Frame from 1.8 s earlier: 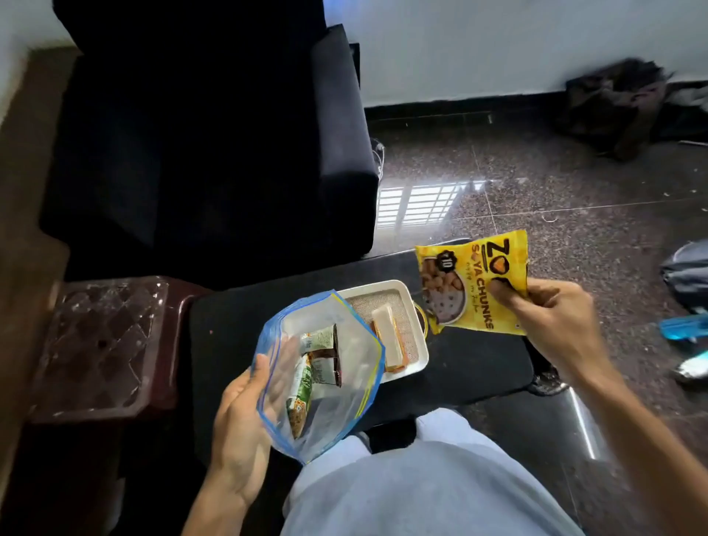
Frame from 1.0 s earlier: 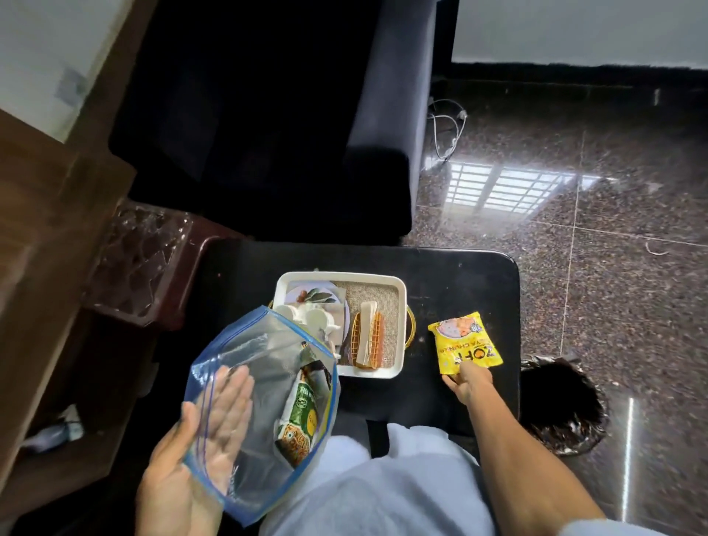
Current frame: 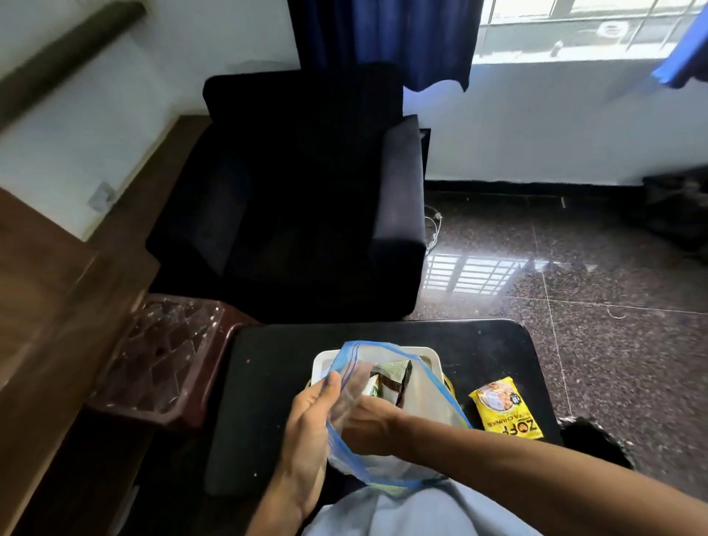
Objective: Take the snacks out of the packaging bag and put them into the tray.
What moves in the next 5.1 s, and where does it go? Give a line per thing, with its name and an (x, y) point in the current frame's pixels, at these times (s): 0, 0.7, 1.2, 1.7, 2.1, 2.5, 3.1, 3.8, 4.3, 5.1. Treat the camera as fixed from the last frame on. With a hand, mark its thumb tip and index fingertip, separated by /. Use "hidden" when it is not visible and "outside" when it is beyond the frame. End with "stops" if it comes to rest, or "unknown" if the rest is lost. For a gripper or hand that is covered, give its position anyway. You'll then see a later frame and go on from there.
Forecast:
clear zip bag with blue seal: (393, 411) (362, 392) (398, 407) (434, 422) (432, 405) (408, 414) (370, 401) (377, 408) (402, 404) (432, 471)
green snack packet: (371, 389) (512, 313) (500, 375) (483, 381) stops
maroon mixture snack packet: (393, 381) (362, 382) (404, 390) (445, 397) (428, 392) hidden hidden (386, 398) (526, 391) (490, 435)
left hand: (339, 374)/(365, 366) (313, 369)/(337, 362) unknown
right hand: (347, 433)/(346, 434) (514, 312)/(532, 276) (507, 371)/(517, 385) (508, 392)/(515, 399) (471, 368)/(462, 363) (400, 412)/(400, 401) (370, 398)/(361, 394) (417, 387)/(374, 369) (535, 389)/(538, 389) (506, 433)/(505, 425)

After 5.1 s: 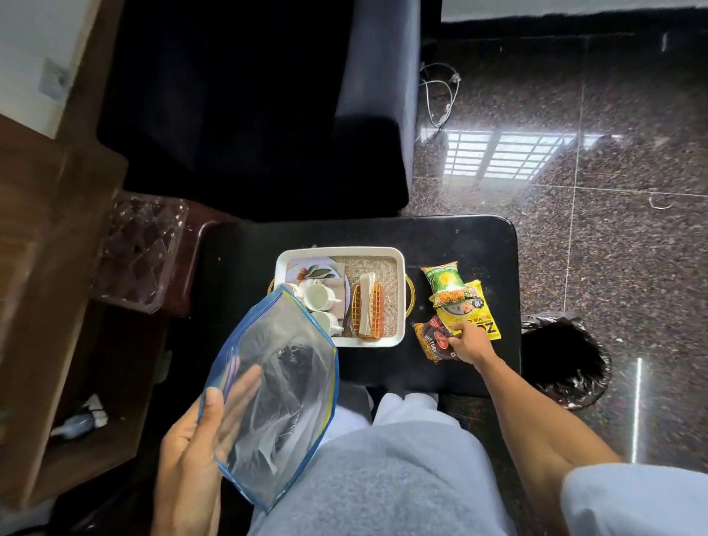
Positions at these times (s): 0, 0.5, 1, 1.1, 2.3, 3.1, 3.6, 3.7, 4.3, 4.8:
clear zip bag with blue seal: (277, 396) (309, 363) (296, 345) (298, 334) (339, 402) (576, 375) (545, 354) (545, 354) hidden hidden
maroon mixture snack packet: (436, 338) (444, 338) (444, 338) (444, 338) (444, 338) (444, 338) (444, 338) (444, 338) (435, 340) (390, 331)
left hand: (212, 388)/(247, 366) (254, 351)/(287, 332) (247, 307)/(295, 299) (201, 320)/(246, 297) (359, 380)/(347, 339) (551, 395)/(557, 387) (498, 392)/(505, 386) (480, 383)/(487, 375) (414, 340)/(419, 325) (381, 338)/(381, 308)
right hand: (451, 338)/(456, 330) (400, 347)/(413, 292) (303, 322)/(320, 274) (318, 303)/(339, 268) (331, 433)/(363, 365) (582, 387)/(592, 386) (558, 363)/(574, 367) (554, 353)/(560, 351) (433, 346)/(441, 335) (396, 336)/(396, 317)

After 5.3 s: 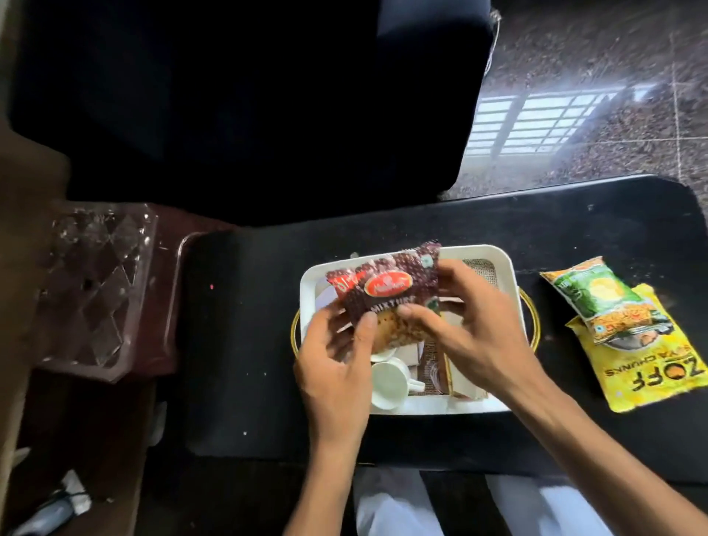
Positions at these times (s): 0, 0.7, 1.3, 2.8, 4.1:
green snack packet: (601, 298) (601, 298) (601, 298) (500, 240) (392, 258)
maroon mixture snack packet: (387, 296) (325, 267) stops
left hand: (370, 314)/(358, 302) (301, 272)/(299, 265) (432, 272)/(441, 259) (490, 261)/(492, 205) (392, 270)/(371, 253)
right hand: (396, 311)/(409, 270) (325, 269)/(344, 258) (488, 288)/(501, 270) (529, 255)/(517, 186) (428, 245)/(442, 233)

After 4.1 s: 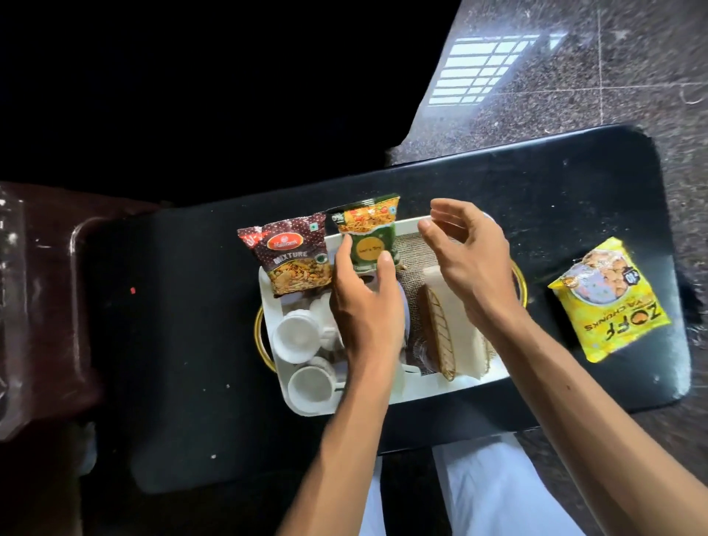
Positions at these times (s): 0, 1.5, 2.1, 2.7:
yellow Zoff soya chunks packet: (610, 300) (610, 249) (449, 203) (445, 214)
green snack packet: (368, 234) (352, 234) stops
left hand: (381, 254)/(350, 233) (584, 238)/(597, 225) (415, 230)/(422, 235) (419, 242)/(397, 216)
right hand: (421, 219)/(432, 202) (679, 227)/(645, 205) (473, 212)/(484, 193) (483, 223)/(510, 180)

